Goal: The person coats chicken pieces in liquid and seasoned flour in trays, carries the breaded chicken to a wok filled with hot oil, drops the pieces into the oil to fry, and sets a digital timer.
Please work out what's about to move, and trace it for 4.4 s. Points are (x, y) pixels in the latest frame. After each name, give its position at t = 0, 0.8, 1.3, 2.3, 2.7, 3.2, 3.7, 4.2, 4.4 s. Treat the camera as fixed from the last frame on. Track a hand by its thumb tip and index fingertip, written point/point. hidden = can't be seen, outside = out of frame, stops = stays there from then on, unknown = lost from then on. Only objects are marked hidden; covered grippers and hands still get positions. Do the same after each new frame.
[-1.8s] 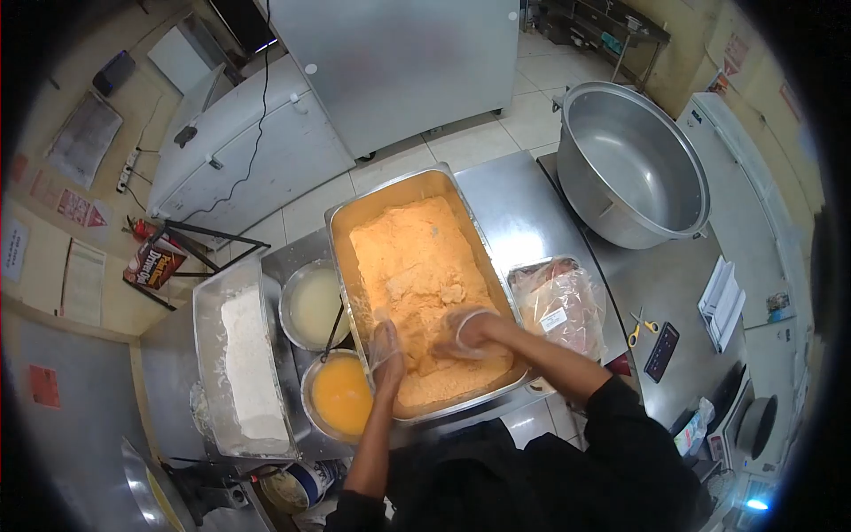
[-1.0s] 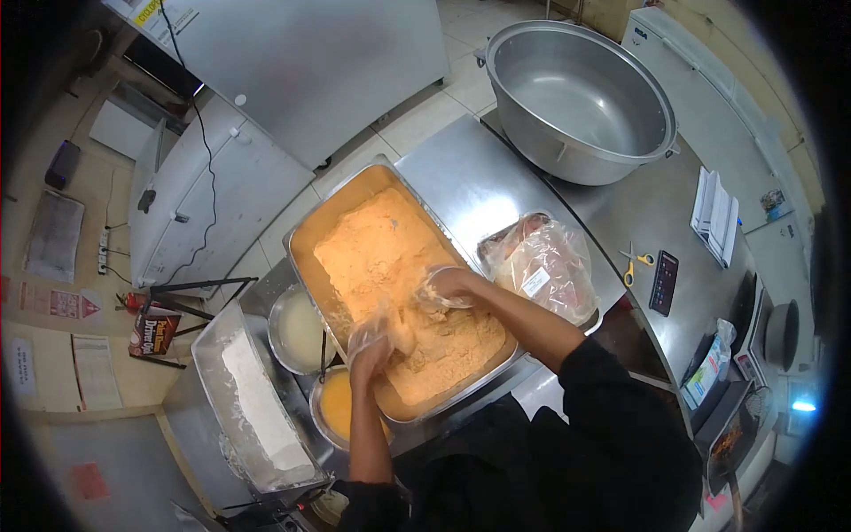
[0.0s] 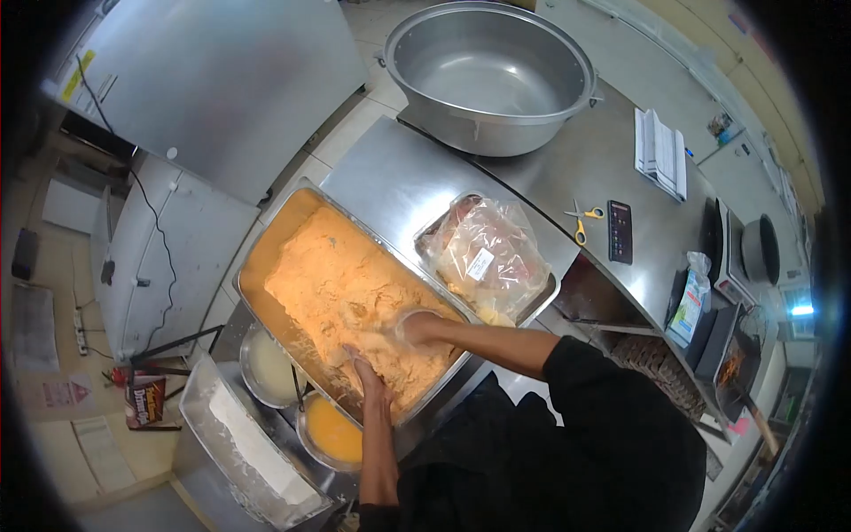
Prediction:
left hand: (348, 348)/(356, 342) (339, 354)/(367, 338) (328, 325)/(323, 326) (320, 353)/(323, 337) (355, 341)/(355, 331) (318, 330)/(323, 325) (342, 364)/(340, 358) (319, 340)/(341, 328) (326, 354)/(343, 347)
right hand: (389, 343)/(390, 330) (380, 341)/(382, 340) (364, 317)/(368, 293) (376, 315)/(364, 312) (368, 343)/(387, 341) (350, 307)/(356, 277) (329, 311)/(324, 290) (352, 313)/(361, 309) (350, 299)/(354, 299)

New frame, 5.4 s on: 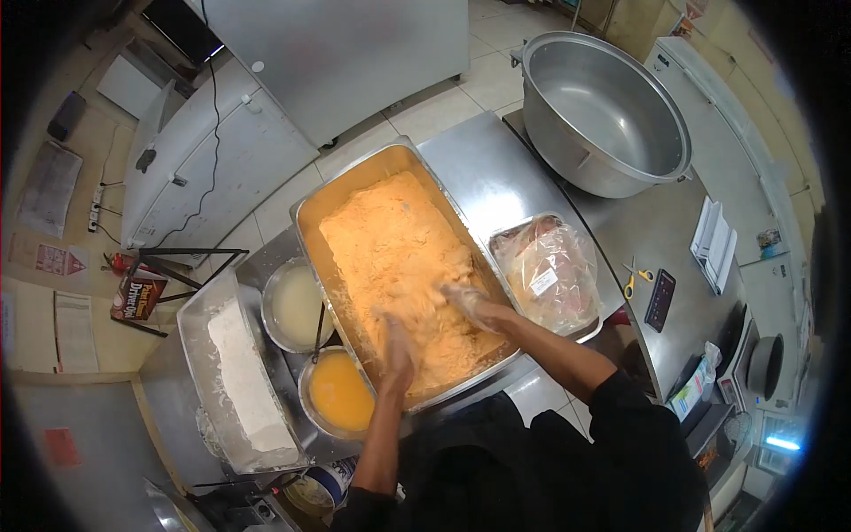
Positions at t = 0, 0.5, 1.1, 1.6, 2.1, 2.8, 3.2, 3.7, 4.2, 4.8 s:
flour-coated chicken pieces: (425, 309) (412, 280) (406, 283) (428, 319) (434, 325) (430, 287) (428, 299) (429, 323) stops
left hand: (389, 318)/(395, 312) (413, 314)/(425, 315) (368, 278)/(378, 284) (394, 347)/(375, 343) (375, 351)/(384, 341) (387, 339)/(398, 335) (376, 304)/(399, 299) (385, 288)/(413, 284) (372, 323)/(371, 319) (390, 323)/(381, 324)
right hand: (439, 284)/(434, 290) (429, 332)/(432, 335) (404, 280)/(422, 276) (392, 281)/(383, 247) (422, 287)/(422, 282) (454, 313)/(463, 301) (458, 279)/(447, 276) (402, 292)/(420, 274) (410, 259)/(407, 245) (416, 279)/(423, 275)

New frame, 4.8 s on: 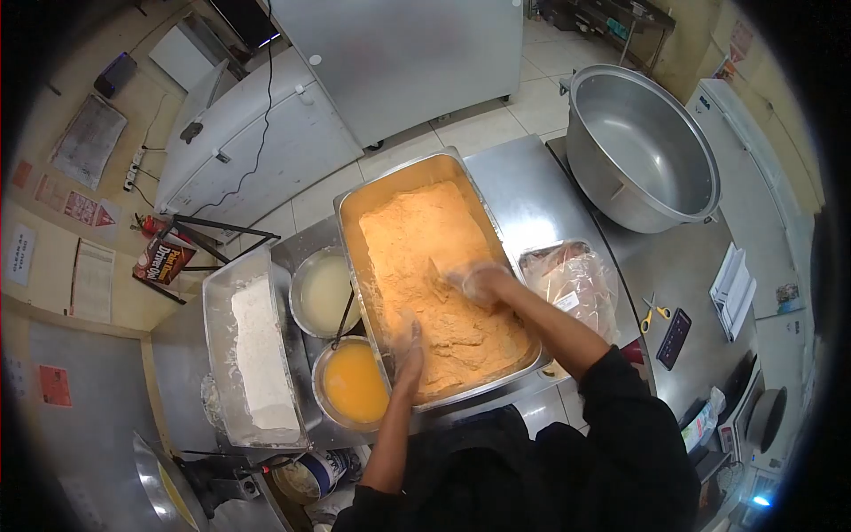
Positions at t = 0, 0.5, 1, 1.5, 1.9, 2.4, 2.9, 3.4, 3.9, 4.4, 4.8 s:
flour-coated chicken pieces: (452, 332) (440, 313) (451, 305) (457, 296) (451, 296) (446, 309) (451, 325) (456, 325) (444, 323) (463, 298) (452, 330)
left hand: (416, 320)/(405, 321) (402, 316)/(411, 312) (389, 329)/(403, 314) (414, 316)/(435, 308) (444, 347)/(442, 345) (390, 318)/(418, 312) (405, 293)/(427, 290) (389, 325)/(388, 315) (399, 311)/(409, 306) (421, 327)/(439, 324) (401, 333)/(410, 313)
right hand: (447, 282)/(453, 281) (461, 299)/(467, 296) (498, 271)/(478, 273) (472, 303)/(462, 301) (476, 356)/(474, 349) (484, 277)/(476, 274) (449, 263)/(468, 265) (438, 253)/(445, 249) (443, 300)/(443, 309) (464, 316)/(469, 318) (479, 319)/(477, 293)

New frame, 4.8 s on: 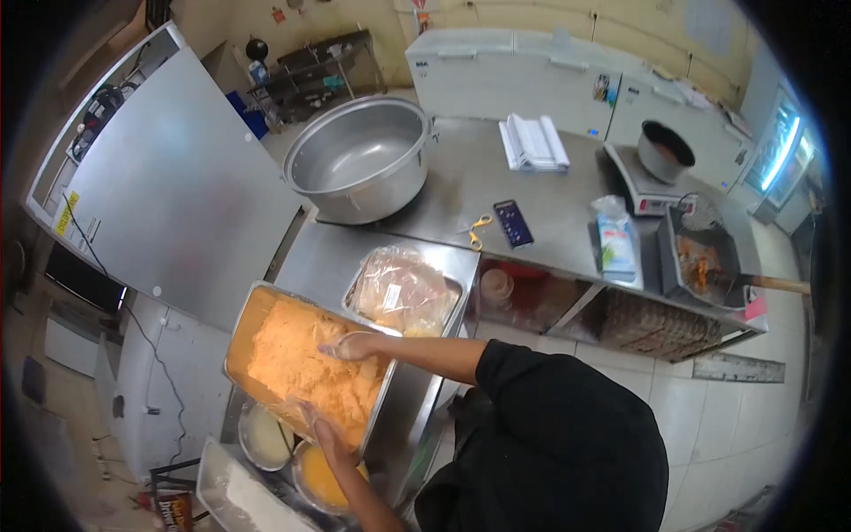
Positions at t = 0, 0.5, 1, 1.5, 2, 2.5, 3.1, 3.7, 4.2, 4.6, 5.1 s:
flour-coated chicken pieces: (326, 379) (327, 385) (312, 370) (303, 368) (305, 359) (341, 379) (323, 368) (318, 381) (328, 388) (327, 382) (346, 376)
left hand: (299, 407)/(303, 394) (288, 406)/(308, 385) (308, 392)/(313, 381) (319, 385)/(312, 382) (337, 383)/(333, 377) (318, 398)/(334, 388) (280, 366)/(288, 380) (279, 381)/(298, 381) (286, 384)/(306, 381) (282, 400)/(294, 391) (303, 400)/(313, 398)
right hand: (319, 354)/(317, 344) (325, 354)/(326, 350) (310, 378)/(304, 381) (292, 379)/(295, 386) (277, 348)/(279, 340) (358, 386)/(360, 375) (321, 352)/(327, 340) (317, 359)/(325, 359) (321, 389)/(332, 375) (292, 351)/(301, 345) (322, 352)/(324, 348)

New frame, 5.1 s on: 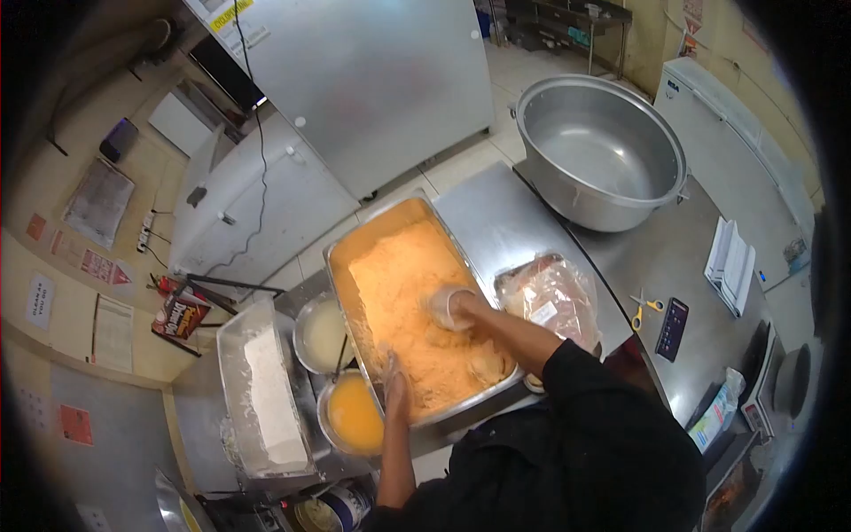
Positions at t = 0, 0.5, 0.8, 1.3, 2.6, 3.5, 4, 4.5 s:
flour-coated chicken pieces: (445, 352) (438, 354) (441, 351) (421, 340) (436, 358) (437, 354) (431, 344) (412, 335)
left hand: (392, 353)/(400, 349) (392, 332)/(407, 324) (407, 365)/(405, 364) (379, 345)/(406, 333) (395, 337)/(401, 341) (398, 328)/(415, 326) (363, 318)/(366, 309) (356, 346)/(371, 328)
right hand: (440, 311)/(444, 306) (433, 329)/(437, 337) (465, 358)/(473, 354) (453, 355)/(458, 351) (435, 320)/(455, 317) (439, 328)/(442, 332) (457, 326)/(458, 324) (425, 333)/(425, 322)

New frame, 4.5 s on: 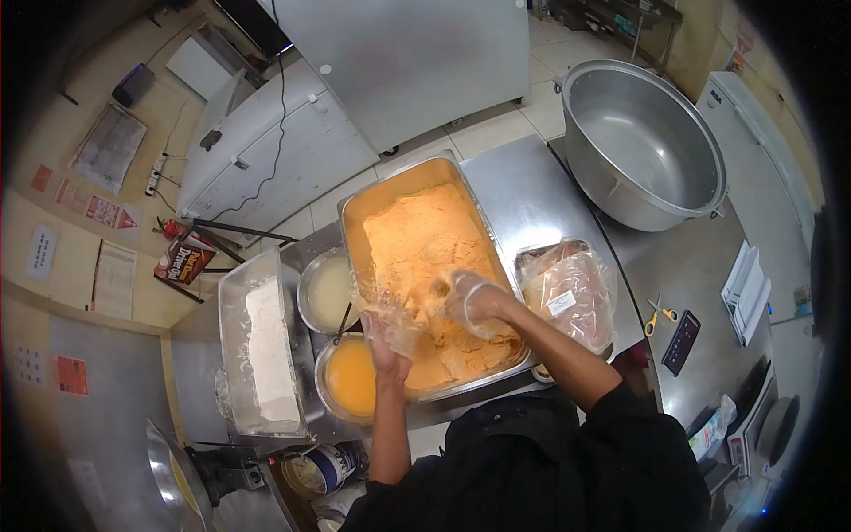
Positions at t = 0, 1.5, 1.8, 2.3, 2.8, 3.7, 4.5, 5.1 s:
flour-coated chicken pieces: (425, 309) (440, 317) (438, 315) (431, 318) (450, 327) (451, 326) (446, 328) (440, 317)
left hand: (365, 314)/(381, 294) (418, 279)/(396, 255) (406, 296)/(393, 281) (417, 294)/(410, 301) (424, 315)/(414, 319) (411, 282)/(417, 293) (391, 305)/(419, 298) (403, 311)/(415, 312)
right hand: (440, 309)/(442, 296) (445, 271)/(446, 256) (456, 283)/(463, 281) (441, 284)/(445, 279) (446, 289)/(466, 291) (439, 299)/(439, 296) (447, 312)/(447, 318) (445, 320)/(450, 327)

